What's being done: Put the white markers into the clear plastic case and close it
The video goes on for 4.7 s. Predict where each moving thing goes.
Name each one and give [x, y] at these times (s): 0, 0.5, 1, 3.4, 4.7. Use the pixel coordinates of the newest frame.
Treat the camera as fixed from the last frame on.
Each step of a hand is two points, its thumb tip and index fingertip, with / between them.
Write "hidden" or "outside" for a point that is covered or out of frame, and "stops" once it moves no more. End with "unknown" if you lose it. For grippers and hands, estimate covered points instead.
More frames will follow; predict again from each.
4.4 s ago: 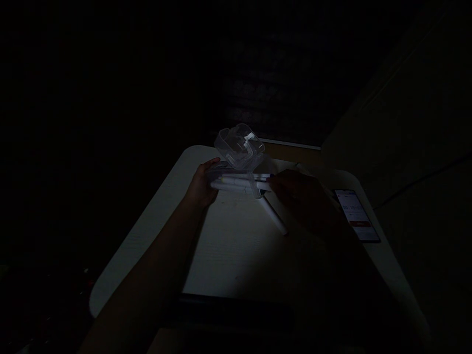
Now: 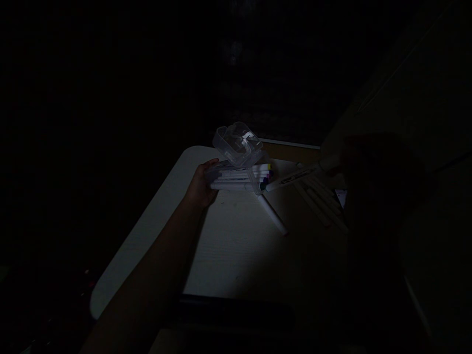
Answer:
white marker with pink cap: [272, 213] [272, 213] [272, 213] [295, 180] [243, 179]

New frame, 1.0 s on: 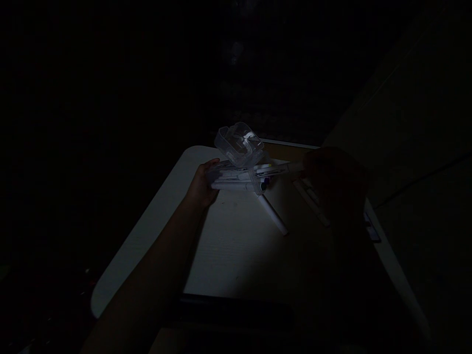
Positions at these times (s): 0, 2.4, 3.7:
white marker with pink cap: [272, 214] [295, 180] [243, 179]
right hand: [309, 161]/[306, 157] [289, 185]/[303, 146] [276, 178]/[277, 176]

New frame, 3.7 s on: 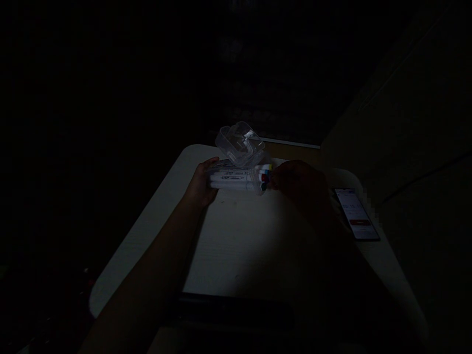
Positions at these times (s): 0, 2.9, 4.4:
right hand: [274, 177]/[275, 175] [347, 152]/[334, 142] [285, 174]/[280, 172]

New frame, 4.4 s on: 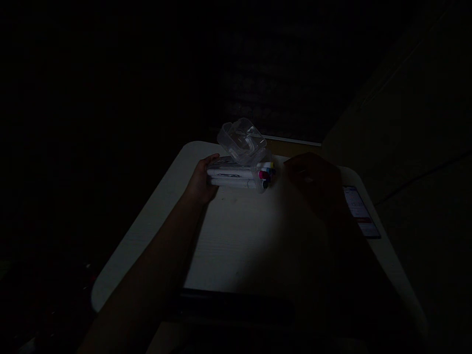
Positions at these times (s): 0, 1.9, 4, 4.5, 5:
white marker with orange cap: hidden [318, 192] [318, 192] [310, 193] [303, 194]

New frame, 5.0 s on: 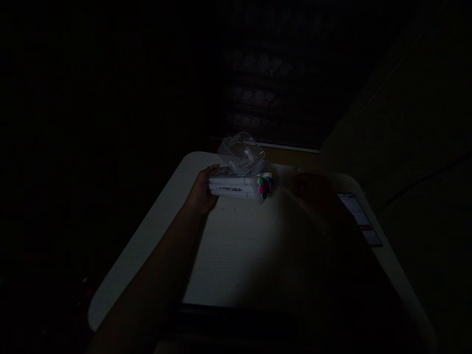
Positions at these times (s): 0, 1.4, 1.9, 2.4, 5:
white marker with green cap: [315, 181] [315, 181] [315, 181] [315, 181] [301, 194]

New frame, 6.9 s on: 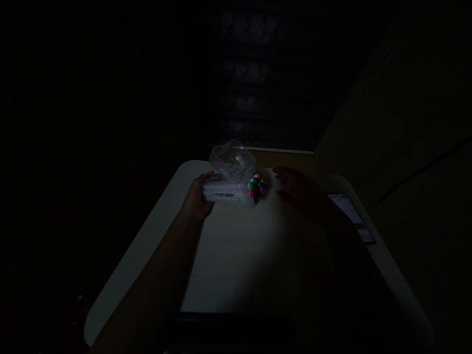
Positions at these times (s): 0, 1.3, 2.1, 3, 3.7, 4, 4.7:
clear plastic case with hinged lid: [231, 186] [264, 186] stops
right hand: [278, 192]/[270, 171] [265, 195]/[271, 164] [270, 199]/[287, 146] [258, 196]/[263, 169] [260, 191]/[263, 169] [261, 192]/[264, 169] [264, 193]/[264, 167]

